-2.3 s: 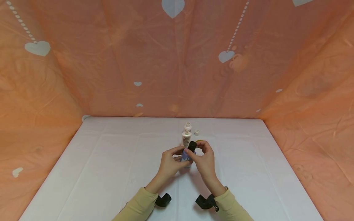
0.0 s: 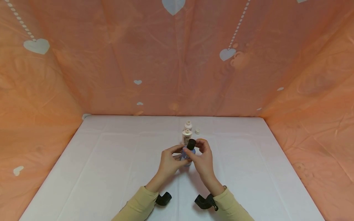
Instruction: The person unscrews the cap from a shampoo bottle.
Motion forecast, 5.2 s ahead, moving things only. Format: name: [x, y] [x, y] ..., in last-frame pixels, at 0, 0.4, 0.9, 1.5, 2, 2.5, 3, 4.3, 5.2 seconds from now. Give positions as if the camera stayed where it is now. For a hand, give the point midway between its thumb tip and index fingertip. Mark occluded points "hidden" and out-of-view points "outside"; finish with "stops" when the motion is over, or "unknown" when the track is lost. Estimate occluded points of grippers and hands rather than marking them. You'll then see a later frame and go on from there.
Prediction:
black bottle cap: [191, 144] [192, 144] [192, 143] [191, 143] [191, 143] [192, 141] [195, 140] [203, 147] [203, 152]
right hand: [187, 146] [188, 146] [188, 144] [189, 144] [188, 145] [188, 143] [192, 141] [200, 147] [200, 154]

